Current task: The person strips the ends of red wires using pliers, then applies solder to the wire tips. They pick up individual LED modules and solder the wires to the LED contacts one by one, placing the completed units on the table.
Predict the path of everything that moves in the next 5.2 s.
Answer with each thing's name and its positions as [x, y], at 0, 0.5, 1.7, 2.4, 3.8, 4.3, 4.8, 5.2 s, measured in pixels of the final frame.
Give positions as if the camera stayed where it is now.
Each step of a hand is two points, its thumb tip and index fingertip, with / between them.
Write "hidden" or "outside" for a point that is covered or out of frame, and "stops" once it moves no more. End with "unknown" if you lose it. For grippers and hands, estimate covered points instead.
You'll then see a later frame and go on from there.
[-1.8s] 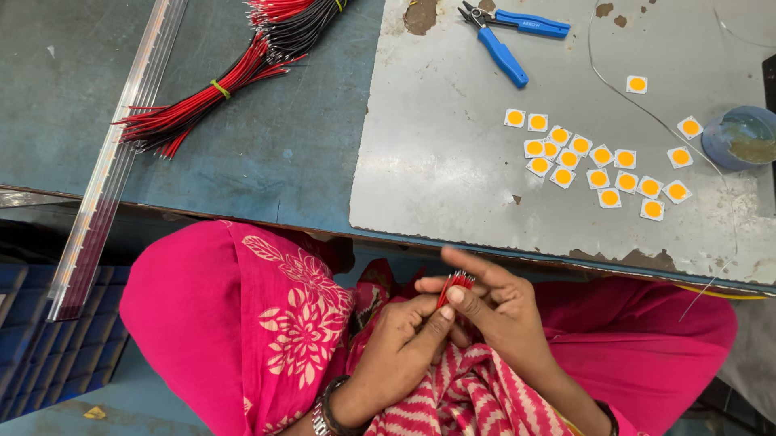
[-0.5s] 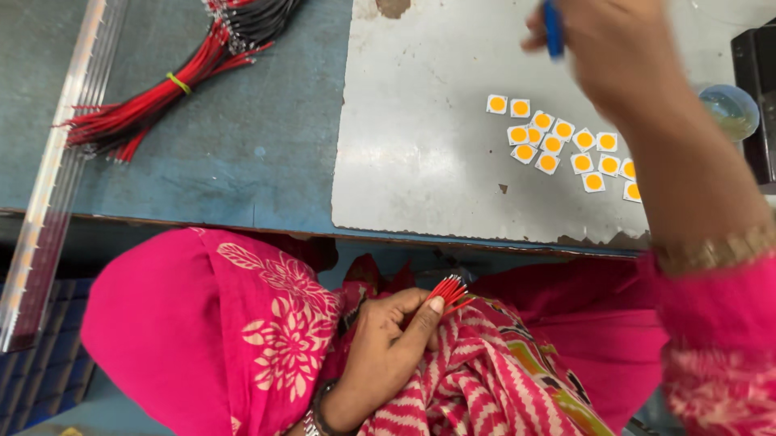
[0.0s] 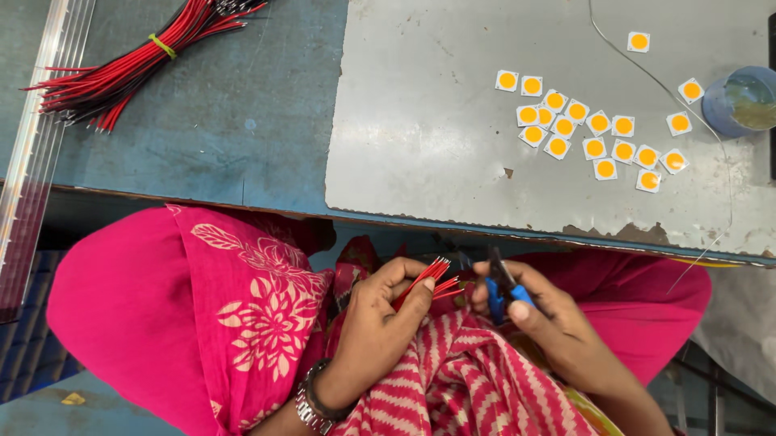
small bunch of red wires: [429, 280] [420, 283] [414, 280] [408, 271] [408, 272] [407, 272] [415, 285] [417, 288]
blue-handled cutting pliers: [503, 291] [484, 310] [483, 311] [495, 298] [483, 314] [494, 309] [484, 315] [482, 315]
left hand: [429, 283]/[435, 281] [423, 286]/[430, 286] [429, 278]/[425, 275] [427, 275]/[427, 272] [423, 277]/[424, 277] [422, 278]/[425, 283] [430, 296]/[437, 294] [431, 299]/[439, 293]
right hand: [514, 301]/[482, 269] [467, 328]/[454, 301] [464, 334]/[452, 302] [473, 319]/[469, 282] [466, 332]/[457, 298] [473, 326]/[467, 291] [469, 342]/[453, 302] [467, 343]/[452, 306]

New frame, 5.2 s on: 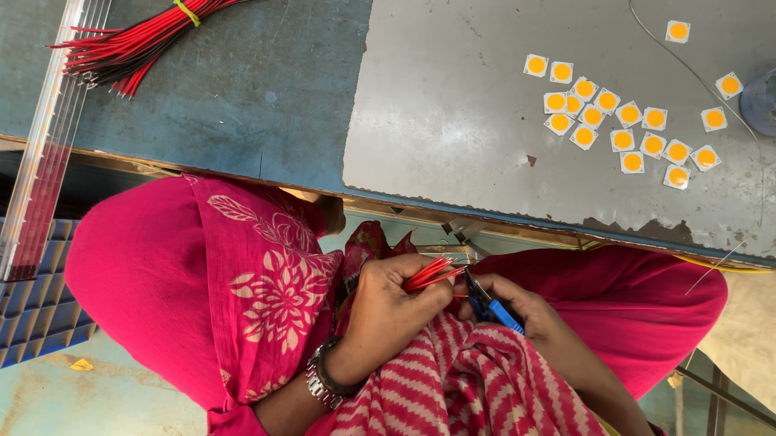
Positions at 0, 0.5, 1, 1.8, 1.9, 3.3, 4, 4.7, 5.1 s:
left hand: [440, 287]/[449, 281] [443, 290]/[452, 280] [440, 290]/[448, 283] [440, 290]/[447, 286] [440, 289]/[447, 286] [447, 274]/[454, 260] [449, 278]/[450, 264] [445, 285]/[454, 272] [445, 287]/[455, 274]

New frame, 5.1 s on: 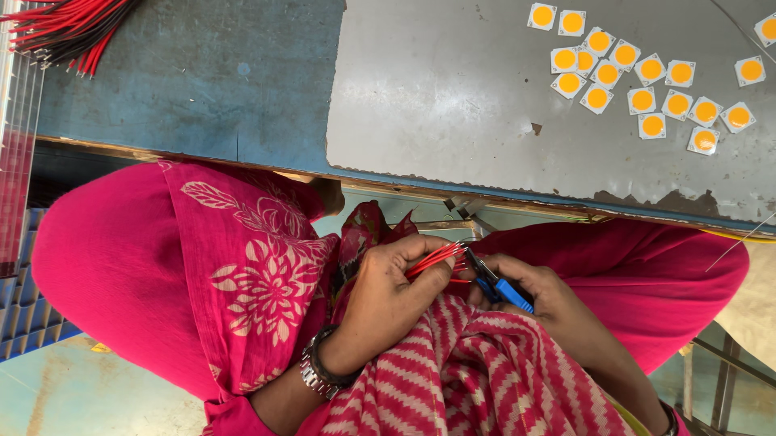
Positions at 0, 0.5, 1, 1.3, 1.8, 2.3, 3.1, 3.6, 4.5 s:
left hand: [445, 267]/[457, 253] [444, 267]/[456, 253] [443, 266]/[457, 254] [445, 264]/[454, 248] [445, 256]/[452, 246] [452, 260]/[453, 236] [448, 257]/[446, 254] stops
right hand: [477, 315]/[465, 282] [479, 312]/[467, 283] [478, 305]/[466, 280] [497, 309]/[473, 274] [484, 305]/[468, 268] [476, 308]/[463, 270] [477, 313]/[465, 272] [477, 311]/[465, 271] [492, 302]/[472, 274]

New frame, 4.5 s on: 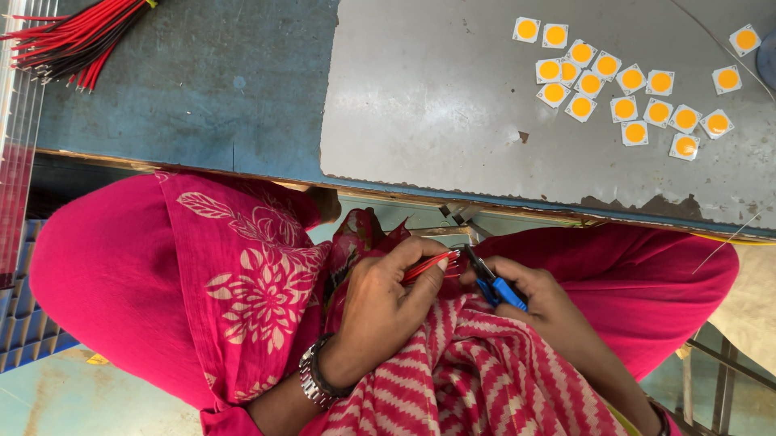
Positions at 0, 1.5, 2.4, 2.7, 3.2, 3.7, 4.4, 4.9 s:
small bunch of red wires: [430, 265] [440, 268] [425, 251] [444, 258] [452, 266] [453, 268] [448, 260] [434, 250]
left hand: [439, 265]/[441, 254] [439, 271]/[450, 244] [432, 257]/[439, 235] [442, 263]/[452, 239] [444, 272]/[454, 246] [447, 273]/[453, 250] [440, 256]/[446, 236] [420, 245]/[422, 265]
right hand: [487, 307]/[467, 279] [474, 315]/[461, 279] [489, 314]/[466, 281] [468, 323]/[453, 280] [473, 317]/[457, 278] [474, 312]/[461, 283] [501, 308]/[478, 281] [503, 309]/[477, 277]

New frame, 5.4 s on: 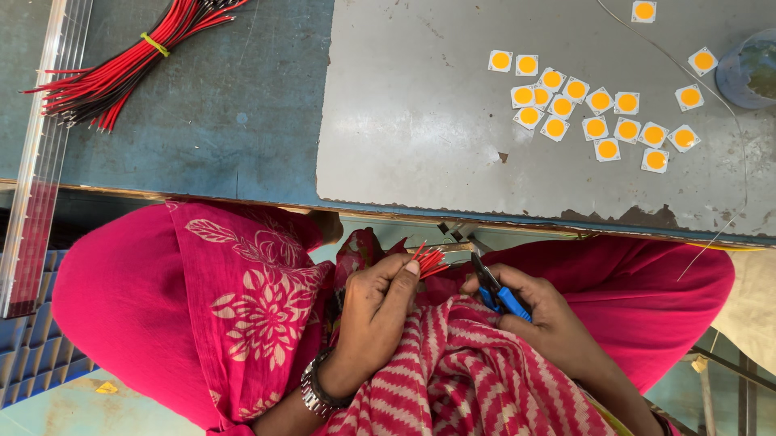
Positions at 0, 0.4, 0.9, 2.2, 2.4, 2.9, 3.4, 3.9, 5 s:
small bunch of red wires: [426, 263] [440, 256] [457, 266] [473, 249] [461, 254] [453, 261] [447, 270] [443, 287] [414, 288]
blue-handled cutting pliers: [497, 294] [640, 342] [343, 101] [350, 106] stops
small blue cup of flux: [749, 71] [749, 71] [749, 71] [749, 71] [749, 71] [749, 71] [749, 71] [749, 71] [635, 308]
left hand: [411, 266]/[424, 277] [429, 273]/[442, 268] [449, 285]/[460, 288] [451, 275]/[455, 259] [448, 273]/[451, 270] [441, 279]/[454, 266] [439, 284]/[446, 289] [435, 298]/[444, 288] [398, 294]/[404, 291]
right hand: [497, 322]/[471, 293] [584, 362]/[553, 300] [318, 118]/[311, 66] [474, 256]/[456, 273] [465, 261]/[440, 250] [453, 272]/[455, 223] [455, 265]/[449, 239] [689, 207]/[730, 171] [602, 340]/[727, 264]

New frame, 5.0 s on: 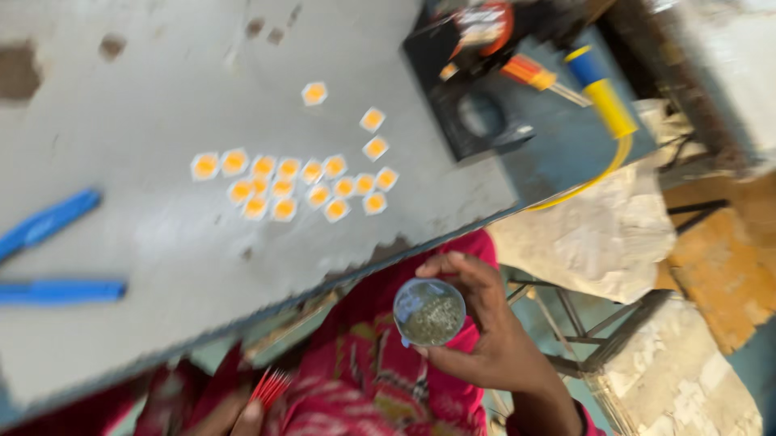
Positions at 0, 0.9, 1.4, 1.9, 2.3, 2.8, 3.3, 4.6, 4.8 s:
small bunch of red wires: [268, 389] [330, 382] [331, 380] [334, 385] [337, 383] [330, 381] [333, 372] [320, 366] [320, 365]
small blue cup of flux: [429, 312] [347, 353] [345, 357] [348, 362] [345, 366] [350, 350] [340, 354] [353, 327] [349, 332]
left hand: [251, 408]/[259, 399] [321, 387]/[321, 391] [322, 383]/[321, 390] [327, 382]/[330, 394] [329, 383]/[333, 390] [320, 382]/[324, 389] [327, 377]/[324, 380] [317, 371]/[317, 373] [317, 370]/[319, 365]
right hand: [422, 352]/[455, 256] [374, 378]/[342, 310] [373, 378]/[339, 314] [380, 381]/[345, 296] [373, 383]/[341, 301] [386, 366]/[355, 280] [372, 367]/[340, 287] [382, 345]/[374, 253] [379, 350]/[369, 257]

